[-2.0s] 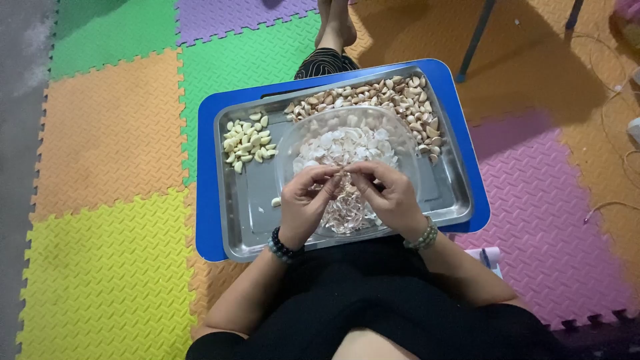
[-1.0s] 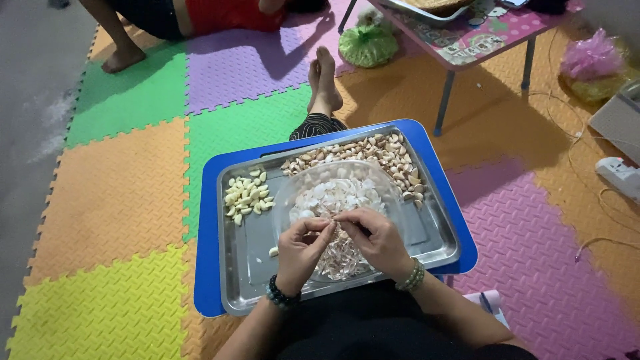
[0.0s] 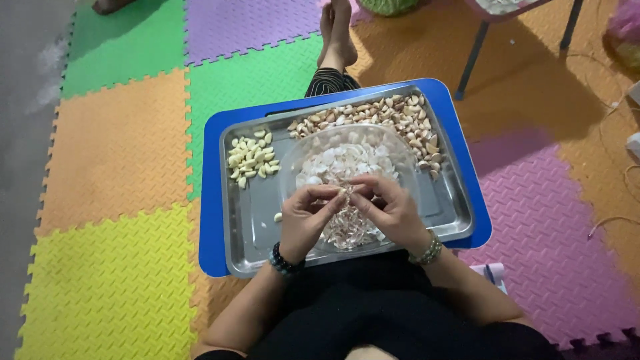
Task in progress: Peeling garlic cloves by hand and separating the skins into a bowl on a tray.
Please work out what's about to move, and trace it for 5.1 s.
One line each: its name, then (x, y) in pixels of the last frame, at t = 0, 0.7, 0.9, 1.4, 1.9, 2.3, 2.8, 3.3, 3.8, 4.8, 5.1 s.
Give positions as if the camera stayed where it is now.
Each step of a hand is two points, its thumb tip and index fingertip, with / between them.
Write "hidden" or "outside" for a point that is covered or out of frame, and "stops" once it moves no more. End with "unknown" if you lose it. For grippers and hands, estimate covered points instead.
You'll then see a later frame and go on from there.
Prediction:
right hand: (351, 197)/(348, 181) (351, 201)/(346, 193) (352, 200)/(345, 194) (354, 197)/(347, 191) (352, 198)/(345, 191) (354, 199)/(347, 186) (354, 197)/(348, 185) (353, 201)/(346, 189) (356, 198)/(352, 191) (350, 197)/(344, 188) (355, 193)/(350, 186)

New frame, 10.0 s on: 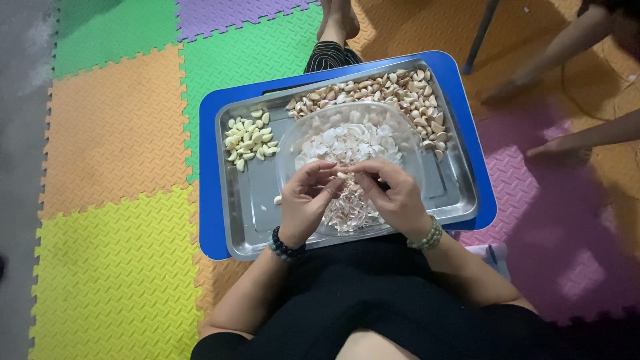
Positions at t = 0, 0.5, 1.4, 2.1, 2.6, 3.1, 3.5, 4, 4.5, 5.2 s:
small garlic clove: (342, 175) (317, 166) hidden hidden (247, 184) stops
small garlic clove: hidden hidden hidden (267, 131) (342, 164) (344, 168) (342, 171) (344, 175) stops
left hand: (343, 182)/(335, 164) (316, 170)/(312, 158) (263, 176)/(265, 170) (264, 136)/(272, 129) (333, 167)/(334, 165) (334, 172)/(336, 163) (336, 175)/(336, 170) (341, 178)/(341, 173) stops
right hand: (356, 173)/(349, 168) (364, 170)/(358, 157) (361, 173)/(355, 163) (363, 173)/(355, 160) (359, 174)/(352, 161) (357, 174)/(349, 161) (353, 175)/(346, 166) (353, 176)/(347, 170) stops

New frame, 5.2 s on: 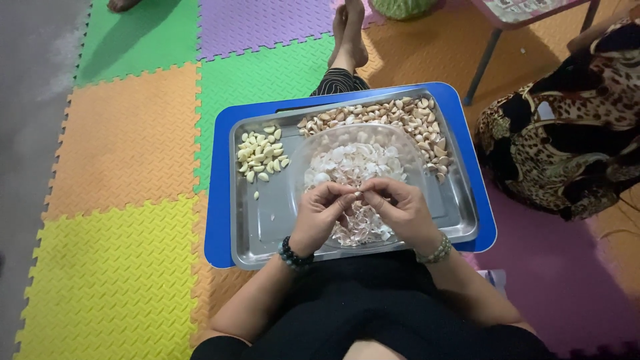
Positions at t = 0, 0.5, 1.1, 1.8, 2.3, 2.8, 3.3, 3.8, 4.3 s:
small garlic clove: (357, 193) (356, 191) (354, 191) (340, 181) (350, 186) (351, 190) (353, 189) (352, 189) (341, 180)
left hand: (352, 196)/(353, 191) (350, 192)/(349, 183) (355, 197)/(351, 187) (337, 183)/(341, 177) (346, 191)/(344, 180) (352, 193)/(347, 187) (353, 194)/(347, 189) (350, 192)/(348, 186) (338, 182)/(339, 176)

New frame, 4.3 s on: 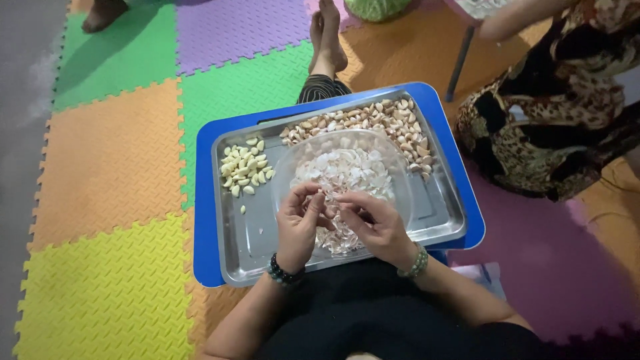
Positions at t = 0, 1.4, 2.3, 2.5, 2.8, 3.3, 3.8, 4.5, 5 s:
small garlic clove: (323, 191) (335, 195) (334, 199) (334, 199) (335, 199) (336, 200) (335, 196) (337, 198) (341, 201)
left hand: (320, 194)/(321, 187) (331, 200)/(332, 192) (332, 203)/(329, 197) (334, 205)/(329, 198) (335, 205)/(330, 198) (337, 204)/(332, 199) (330, 204)/(327, 196) (334, 203)/(330, 198) (339, 207)/(334, 200)
right hand: (341, 212)/(334, 196) (347, 206)/(340, 192) (343, 207)/(338, 194) (344, 208)/(340, 196) (343, 205)/(338, 195) (346, 203)/(339, 198) (351, 197)/(345, 189) stops

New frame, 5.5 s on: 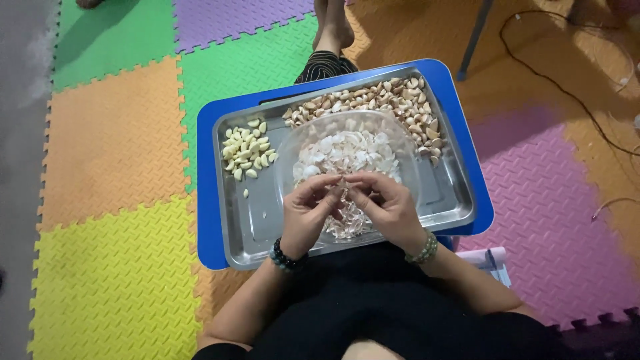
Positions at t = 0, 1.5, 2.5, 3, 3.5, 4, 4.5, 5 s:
left hand: (342, 190)/(339, 176) (341, 185)/(339, 172) (345, 196)/(347, 181) (344, 187)/(342, 178) (344, 188)/(338, 181) (342, 187)/(341, 179) (333, 182)/(333, 176) (275, 160)/(277, 149)
right hand: (351, 191)/(346, 177) (354, 185)/(350, 178) (362, 189)/(357, 179) (359, 184)/(355, 171) (356, 189)/(350, 182) (359, 183)/(354, 178) (363, 182)/(356, 173) (351, 197)/(343, 191)

